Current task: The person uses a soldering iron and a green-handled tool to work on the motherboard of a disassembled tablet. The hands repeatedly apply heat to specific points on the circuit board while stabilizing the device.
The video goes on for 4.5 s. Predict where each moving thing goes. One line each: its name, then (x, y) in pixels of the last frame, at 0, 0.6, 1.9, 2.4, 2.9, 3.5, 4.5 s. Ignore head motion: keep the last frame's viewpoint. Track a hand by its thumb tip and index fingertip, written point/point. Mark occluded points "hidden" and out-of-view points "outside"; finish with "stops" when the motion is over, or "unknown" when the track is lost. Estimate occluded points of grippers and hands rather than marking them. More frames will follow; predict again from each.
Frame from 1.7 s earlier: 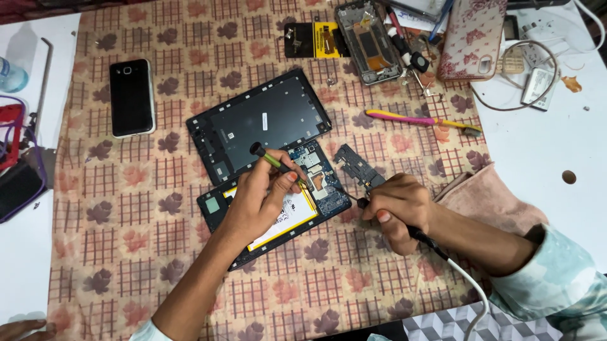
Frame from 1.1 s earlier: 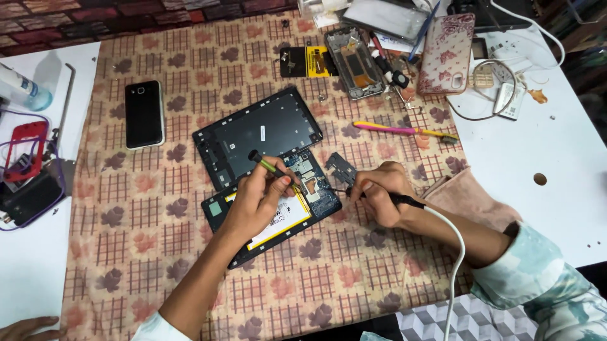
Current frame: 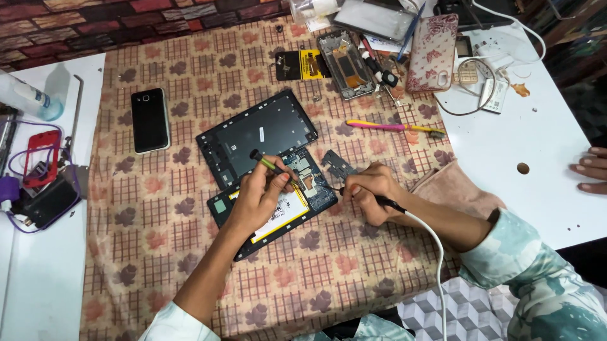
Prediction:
black soldering iron with white cord: (381, 200) (383, 201) (374, 235) (380, 222) (381, 223) (375, 227) (378, 227)
right hand: (360, 189)/(355, 199) (358, 189)/(353, 199) (353, 217)/(355, 218) (352, 201)/(356, 213) (354, 201)/(357, 212) (352, 203)/(352, 213) (354, 204)/(351, 213)

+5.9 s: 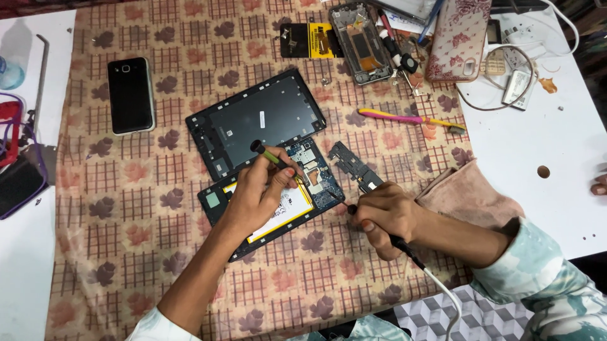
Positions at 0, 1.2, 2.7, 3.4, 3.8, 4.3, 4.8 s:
black soldering iron with white cord: (396, 242) (392, 249) (383, 249) (390, 235) (381, 253) (377, 260) (375, 262)
right hand: (371, 219)/(371, 225) (368, 228)/(370, 229) (363, 227)/(369, 229) (367, 213)/(362, 219) (362, 225)/(367, 227) (357, 235)/(366, 231) (356, 230)/(364, 231)

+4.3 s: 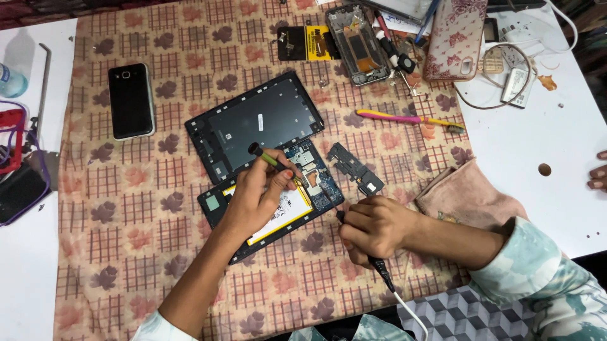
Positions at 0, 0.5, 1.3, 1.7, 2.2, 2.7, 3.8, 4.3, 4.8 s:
black soldering iron with white cord: (377, 262) (375, 264) (376, 265) (387, 248) (374, 265) (374, 266) (398, 220) (400, 219) (402, 216)
right hand: (356, 237)/(365, 233) (355, 232)/(363, 233) (354, 236)/(365, 235) (361, 227)/(368, 231) (353, 231)/(362, 234) (353, 237)/(363, 236) (370, 200)/(362, 210) (371, 199)/(361, 207) (373, 197)/(361, 205)

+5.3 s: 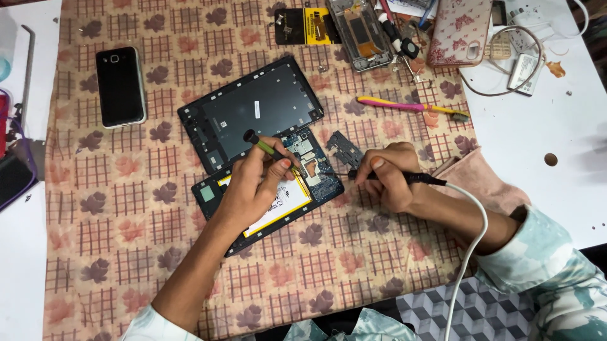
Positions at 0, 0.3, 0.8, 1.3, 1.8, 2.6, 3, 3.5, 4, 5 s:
black soldering iron with white cord: (410, 177) (402, 201) (401, 202) (401, 201) (397, 211) (397, 207) (397, 209) stops
right hand: (379, 162)/(365, 182) (374, 184)/(362, 194) (373, 183)/(360, 193) (373, 182)/(361, 194) (369, 191)/(357, 199) (368, 187)/(357, 198) (371, 188)/(358, 200) stops

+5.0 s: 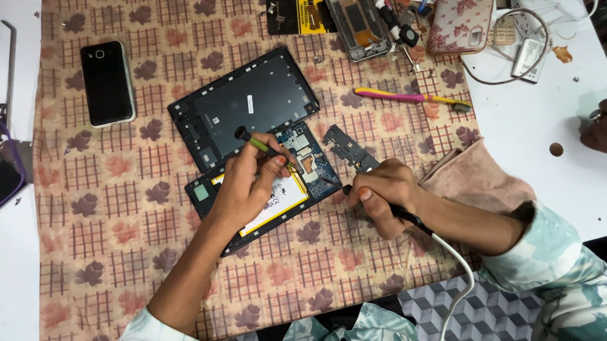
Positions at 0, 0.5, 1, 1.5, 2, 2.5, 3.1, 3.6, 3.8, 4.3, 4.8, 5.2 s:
black soldering iron with white cord: (397, 211) (397, 213) (400, 212) (412, 192) (410, 194) (410, 194) (410, 196) (408, 198) (407, 198) (411, 198) (410, 200) (409, 203)
right hand: (369, 190)/(358, 202) (367, 192)/(360, 203) (370, 191)/(361, 200) (380, 174)/(366, 189) (377, 177)/(365, 191) (379, 177)/(366, 189) (379, 180)/(367, 191) stops

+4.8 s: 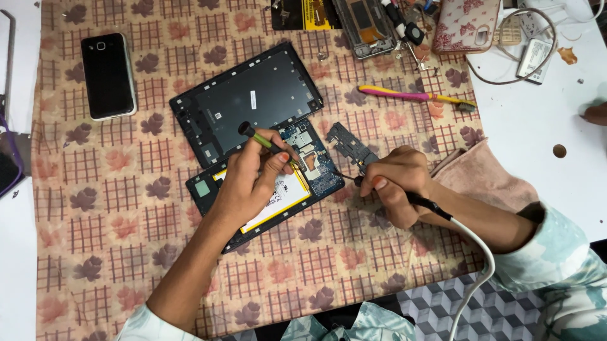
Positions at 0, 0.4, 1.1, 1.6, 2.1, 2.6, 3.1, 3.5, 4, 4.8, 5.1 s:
black soldering iron with white cord: (414, 198) (411, 201) (406, 197) (413, 187) (405, 200) (396, 219) (406, 201) stops
right hand: (382, 180)/(372, 191) (381, 182)/(371, 192) (375, 177)/(366, 188) (380, 171)/(369, 184) (374, 181)/(365, 190) (370, 195)/(375, 203) (373, 183)/(365, 192) stops

